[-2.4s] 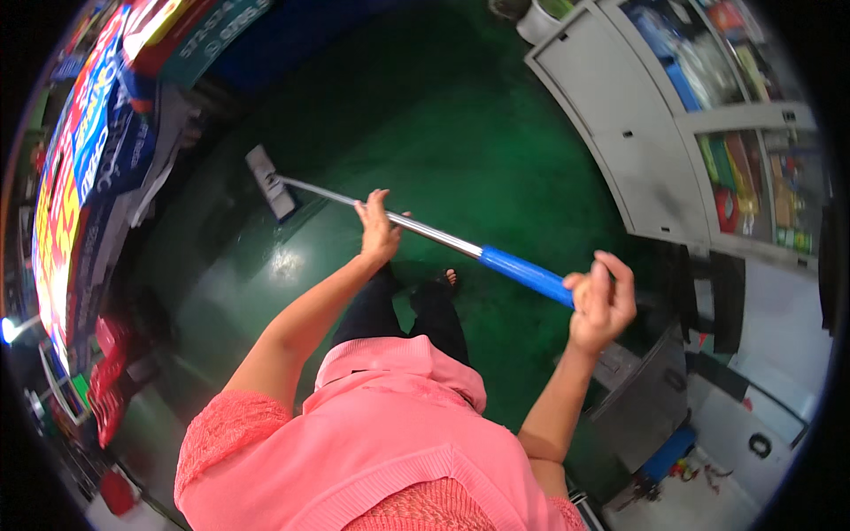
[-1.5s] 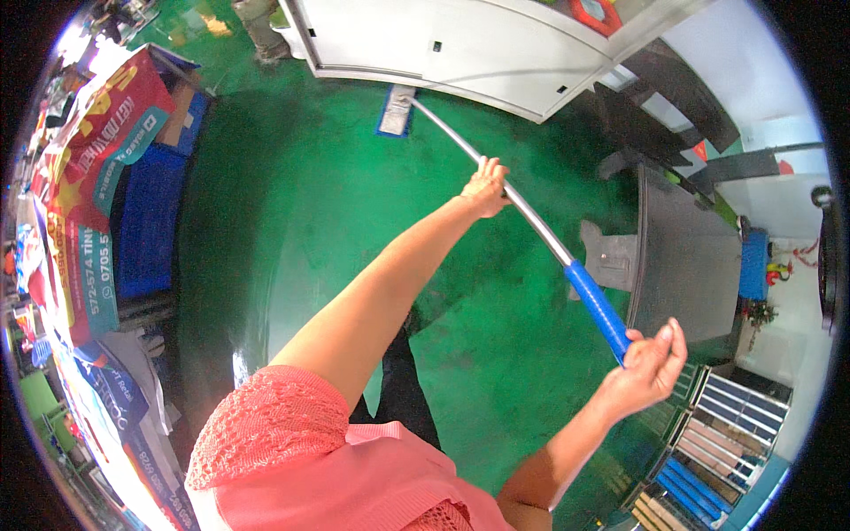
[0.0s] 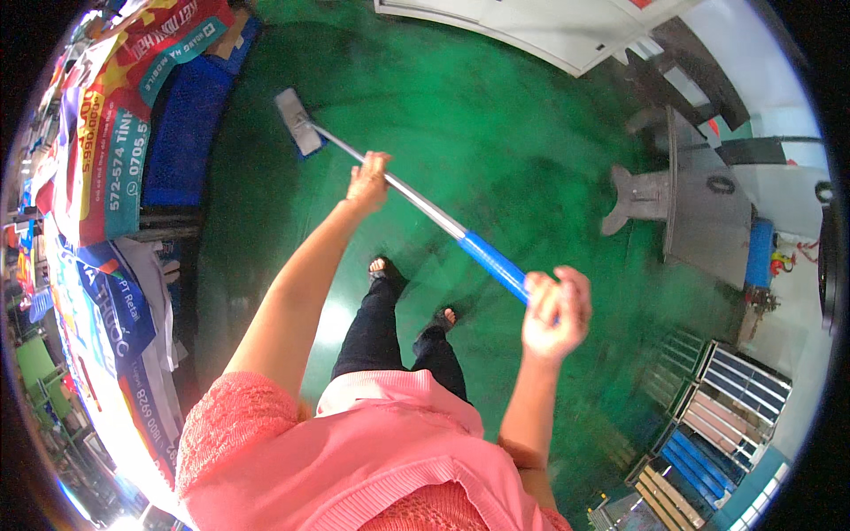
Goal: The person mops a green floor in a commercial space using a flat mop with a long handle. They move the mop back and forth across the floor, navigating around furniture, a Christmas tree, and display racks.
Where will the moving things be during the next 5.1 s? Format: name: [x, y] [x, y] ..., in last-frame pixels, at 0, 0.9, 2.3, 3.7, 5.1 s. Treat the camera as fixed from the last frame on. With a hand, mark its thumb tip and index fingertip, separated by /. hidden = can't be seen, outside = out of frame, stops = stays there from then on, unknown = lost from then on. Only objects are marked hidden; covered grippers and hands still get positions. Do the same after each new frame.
flat mop with silver pole and blue grip: [396, 183] [613, 385] [518, 499] [334, 496] outside
left hand: [386, 184]/[392, 159] [599, 379]/[604, 369] [518, 471]/[527, 470] [328, 453]/[334, 444] [456, 527]/[458, 525]
right hand: [574, 289]/[564, 276] outside/[672, 530] outside outside outside

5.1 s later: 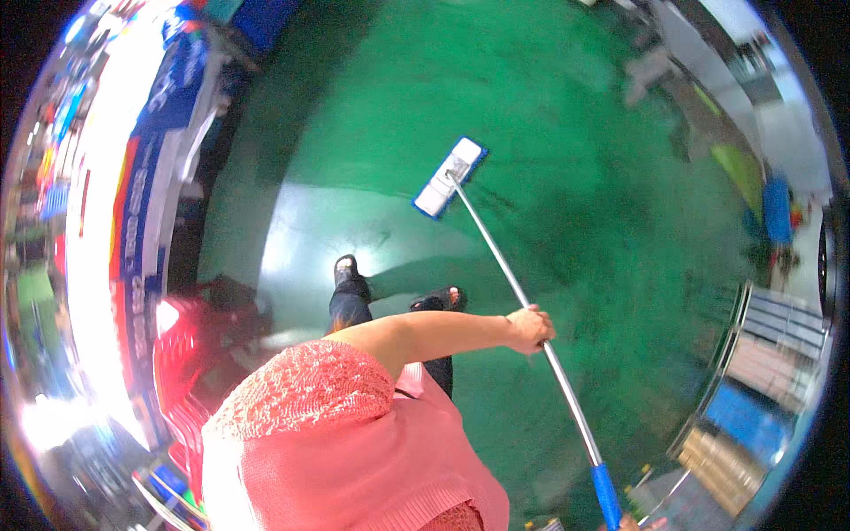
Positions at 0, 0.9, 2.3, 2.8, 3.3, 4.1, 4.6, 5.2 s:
flat mop with silver pole and blue grip: [549, 350] [229, 142] [330, 185] [406, 259] [265, 364] [558, 481] [558, 506] [342, 463]
left hand: [535, 345]/[539, 337] [260, 144]/[259, 135] [382, 175]/[372, 165] [436, 252]/[425, 237] [297, 336]/[285, 328] [559, 458]/[567, 442] [551, 493]/[559, 484] [349, 425]/[347, 416]
right hand: [640, 528]/[661, 518] [257, 132]/[252, 121] [462, 315]/[442, 292] [687, 444]/[705, 399] [361, 447]/[350, 441] outside outside outside

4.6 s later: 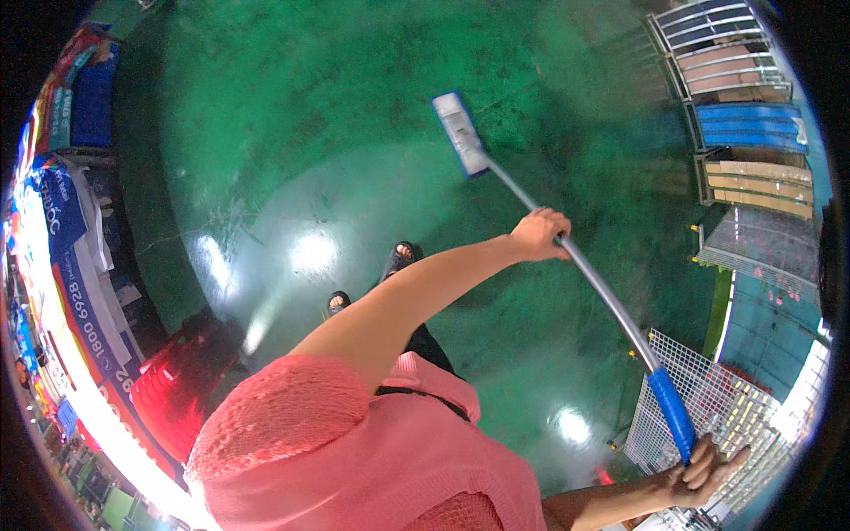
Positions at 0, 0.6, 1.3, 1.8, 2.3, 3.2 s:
flat mop with silver pole and blue grip: [572, 250] [250, 350] [470, 370] [616, 338] [595, 397] [353, 445]
left hand: [562, 256]/[562, 236] [276, 324]/[266, 314] [455, 339]/[463, 309] [592, 315]/[601, 306] [582, 390]/[584, 376] [356, 403]/[348, 393]
right hand: [729, 465]/[744, 443] [410, 423]/[400, 396] [617, 479]/[616, 475] [618, 449]/[618, 449] [688, 505]/[707, 484] [510, 510]/[504, 507]

